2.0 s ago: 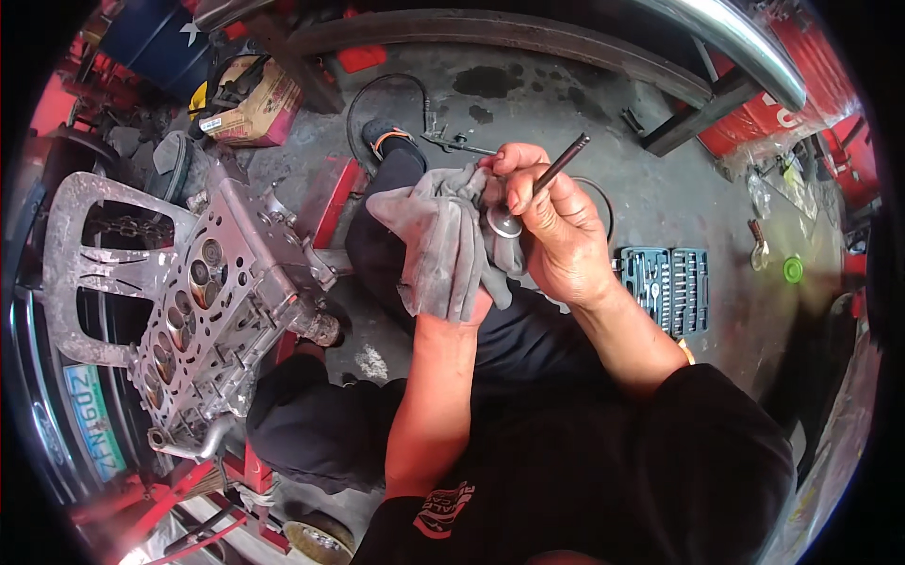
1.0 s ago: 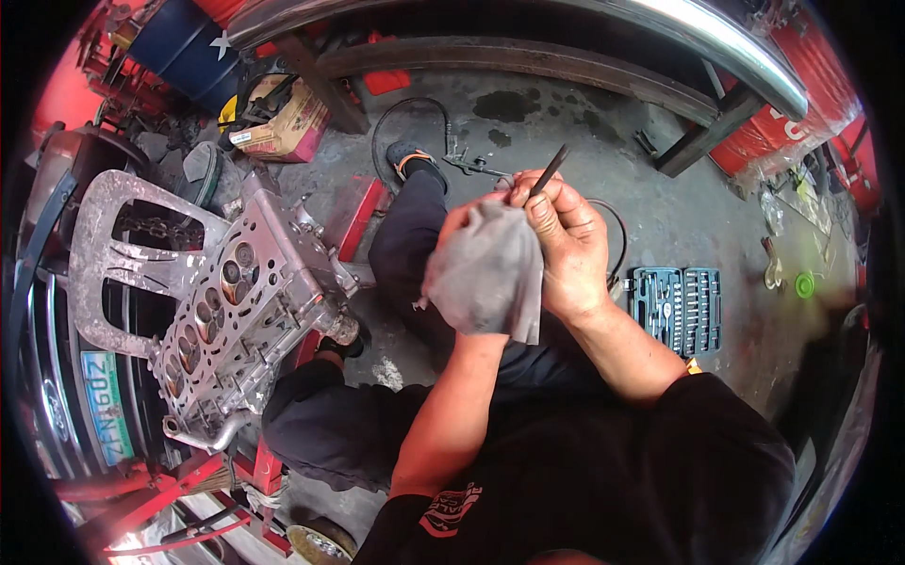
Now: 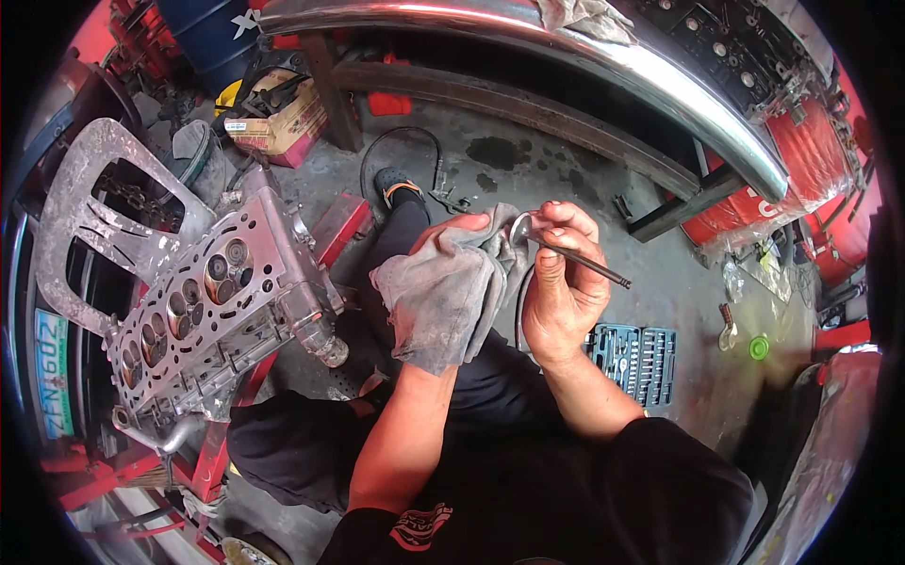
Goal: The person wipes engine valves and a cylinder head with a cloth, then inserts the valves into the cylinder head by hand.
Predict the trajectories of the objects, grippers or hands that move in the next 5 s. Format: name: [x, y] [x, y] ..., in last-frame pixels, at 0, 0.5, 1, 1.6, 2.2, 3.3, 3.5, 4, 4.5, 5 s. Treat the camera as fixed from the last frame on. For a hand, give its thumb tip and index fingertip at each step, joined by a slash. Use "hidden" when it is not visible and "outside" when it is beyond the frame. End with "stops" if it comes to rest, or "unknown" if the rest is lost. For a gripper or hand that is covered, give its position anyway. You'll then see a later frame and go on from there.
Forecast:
steel engine valve: [568, 254] [560, 280] [580, 268] [555, 287] [574, 266] [536, 257] [584, 221] [554, 234] [564, 232] [554, 260]
grey cloth rag: [450, 290] [466, 276] [489, 297] [477, 298] [481, 296] [458, 285] [449, 285] [474, 290] [456, 302] [450, 300]
left hand: [441, 238]/[472, 219] [505, 242]/[508, 217] [519, 260]/[505, 218] [506, 265]/[487, 223] [508, 254]/[507, 216] [465, 250]/[459, 205] [441, 239]/[449, 202] [505, 250]/[498, 215] [466, 264]/[457, 220] [453, 263]/[470, 226]
right hand: [538, 254]/[548, 237] [526, 259]/[536, 254] [546, 255]/[556, 246] [524, 269]/[537, 267] [530, 249]/[548, 242] [519, 263]/[529, 254] [556, 234]/[561, 220] [526, 250]/[523, 241] [525, 244]/[533, 230] [507, 260]/[534, 242]

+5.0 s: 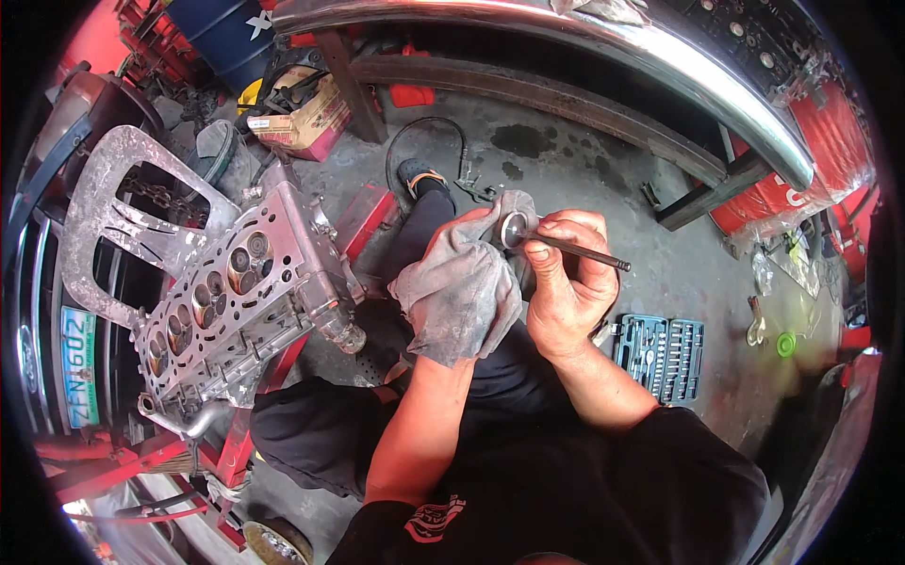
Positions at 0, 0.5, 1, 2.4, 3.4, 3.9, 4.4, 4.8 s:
steel engine valve: [566, 246] [573, 226] [565, 226] [549, 220] [452, 287] [481, 276] [483, 255] [480, 277]
grey cloth rag: [464, 287] [479, 290] [468, 291] [440, 287] [366, 362] [383, 286] [405, 317] [406, 314]
left hand: [466, 250]/[483, 213] [505, 253]/[492, 207] [477, 262]/[476, 216] [449, 243]/[464, 208] [385, 328]/[342, 250] [435, 279]/[425, 244] [404, 270]/[420, 225] [407, 266]/[423, 218]
right hand: [518, 247]/[545, 228] [539, 233]/[551, 215] [529, 231]/[545, 219] [515, 217]/[530, 222] [394, 285]/[414, 282] [444, 282]/[460, 272] [444, 249]/[464, 243] [432, 261]/[465, 258]

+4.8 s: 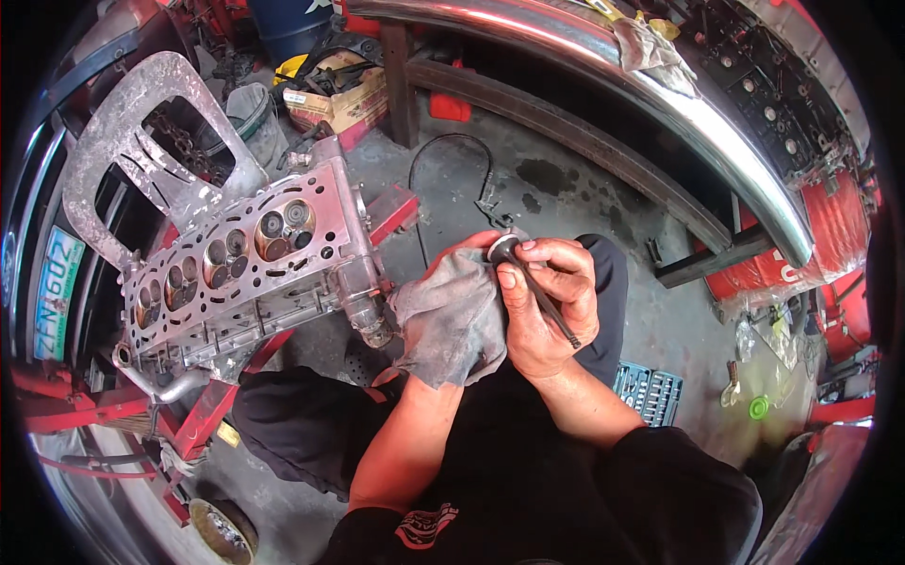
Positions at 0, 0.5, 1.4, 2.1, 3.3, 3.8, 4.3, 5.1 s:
steel engine valve: [537, 294] [549, 276] [482, 240] [487, 240] [496, 245] [484, 251] [503, 251] [497, 251]
grey cloth rag: [450, 318] [463, 329] [453, 286] [460, 281] [466, 281] [446, 286] [461, 285] [460, 285]
steel engine valve: [236, 267] [236, 267] [236, 267] [236, 267] [236, 267] [230, 253] [185, 226] [196, 274]
left hand: [462, 272]/[485, 229] [489, 286]/[459, 272] [285, 325]/[286, 303] [279, 324]/[275, 298] [286, 333]/[285, 316] [224, 274]/[232, 233] [169, 211]/[170, 196] [208, 314]/[203, 286]
right hand: [492, 271]/[529, 274] [561, 282]/[539, 272] [482, 249]/[458, 230] [487, 245]/[468, 236] [494, 250]/[474, 239] [477, 258]/[461, 242] [493, 264]/[478, 249] [490, 258]/[479, 246]

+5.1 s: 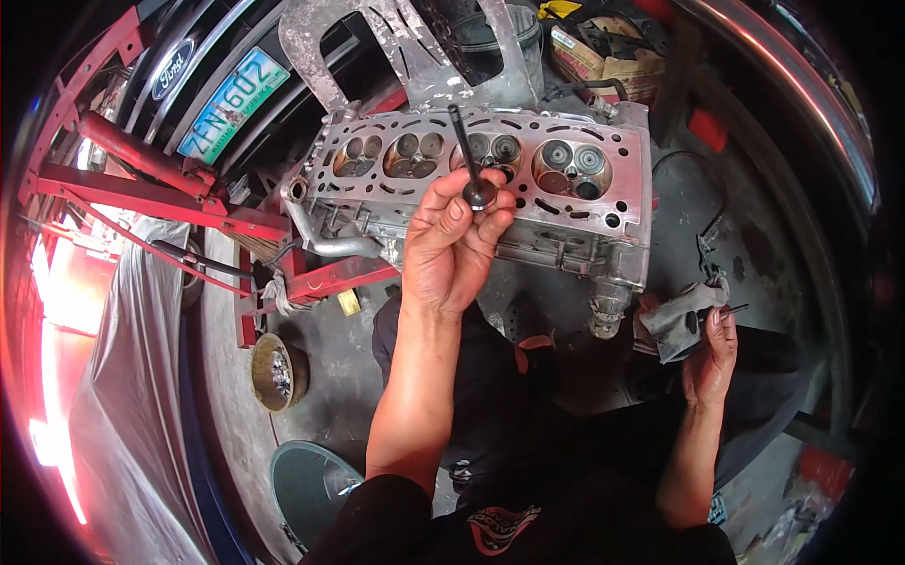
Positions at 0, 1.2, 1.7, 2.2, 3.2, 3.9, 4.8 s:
steel engine valve: [724, 312] [725, 310] [743, 301] [647, 264] [560, 271] [514, 174] [502, 178]
grey cloth rag: [677, 319] [682, 316] [704, 294] [645, 249] [610, 308] [589, 359] [535, 341]
left hand: [454, 205]/[461, 173] [477, 211]/[463, 203] [470, 215]/[466, 197] [624, 329]/[586, 246] [585, 309]/[593, 300] [555, 374]/[573, 368] [524, 326]/[525, 318]
right hand: [716, 315]/[712, 296] [722, 312]/[714, 298] [734, 298]/[733, 273] [648, 263]/[656, 265] [566, 259]/[586, 247] [526, 196]/[540, 184] [522, 451]/[541, 377]

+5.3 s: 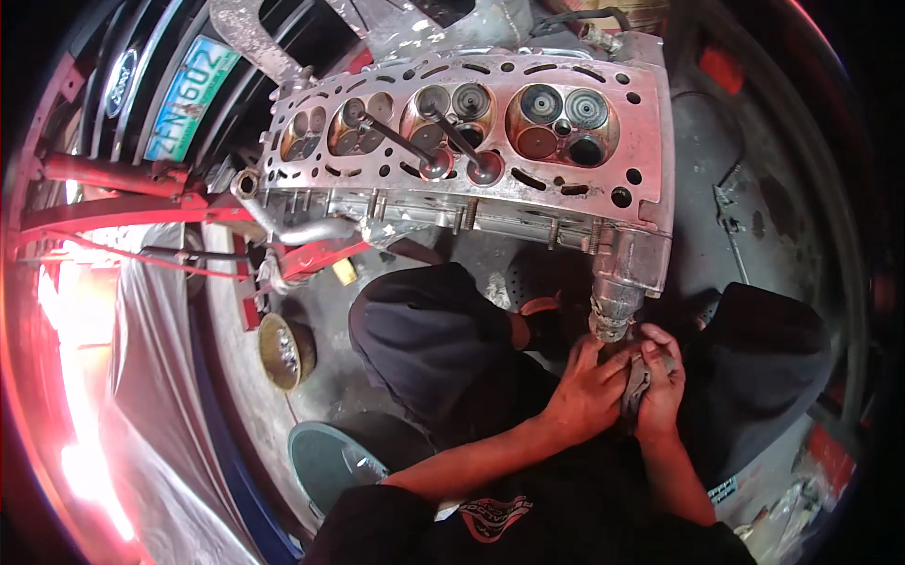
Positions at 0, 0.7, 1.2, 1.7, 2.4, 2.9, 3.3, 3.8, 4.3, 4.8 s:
steel engine valve: [461, 143] [461, 143] [461, 143] [481, 135] [572, 358] [595, 399] [596, 406] [656, 378] [654, 374] [660, 350]
grey cloth rag: [639, 379] hidden hidden [635, 326] [571, 350] [561, 355] [553, 359] [571, 352] [567, 350] [571, 303]
left hand: [611, 384]/[624, 361] [632, 306]/[641, 280] [612, 285]/[601, 277] [625, 296]/[627, 296] [546, 264]/[557, 261] [524, 268]/[544, 222] [511, 272]/[532, 223] [537, 270]/[554, 218] [537, 273]/[555, 221] [526, 209]/[531, 185]
right hand: [650, 345]/[645, 330] [681, 334]/[654, 305] [665, 306]/[675, 265] [500, 159]/[510, 141] [574, 336]/[568, 346] [555, 314]/[585, 284] [544, 310]/[584, 283] [582, 291]/[622, 256] [583, 286]/[620, 263] [578, 306]/[596, 289]

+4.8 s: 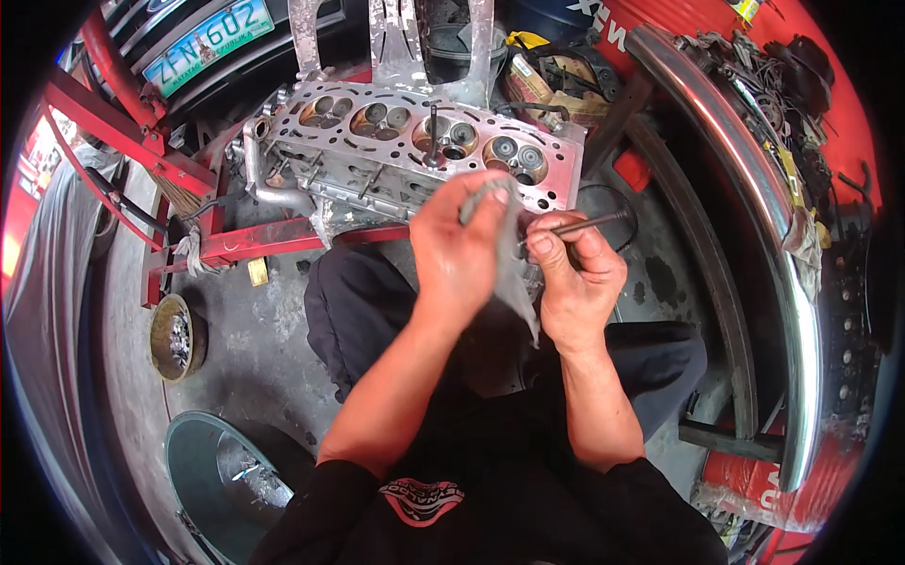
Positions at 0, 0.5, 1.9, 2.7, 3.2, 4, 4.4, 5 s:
steel engine valve: [577, 226] [583, 233] [472, 364] [571, 287] [504, 264] [521, 295] [528, 303] [525, 303]
grey cloth rag: [509, 254] [488, 283] [302, 339] [547, 263] [625, 267] [539, 205] [651, 184] [551, 176]
left hand: [496, 189]/[498, 181] [482, 232]/[487, 219] [282, 314]/[287, 316] [545, 346]/[529, 288] [509, 278]/[516, 267] [513, 305]/[517, 297] [518, 317]/[522, 309] [518, 320]/[517, 304]
right hand: [524, 236]/[534, 229] [544, 235]/[559, 221] [459, 392]/[460, 370] [547, 304]/[546, 293] [625, 265]/[642, 235] [556, 189]/[553, 180] [690, 158]/[679, 160] [557, 196]/[539, 173]

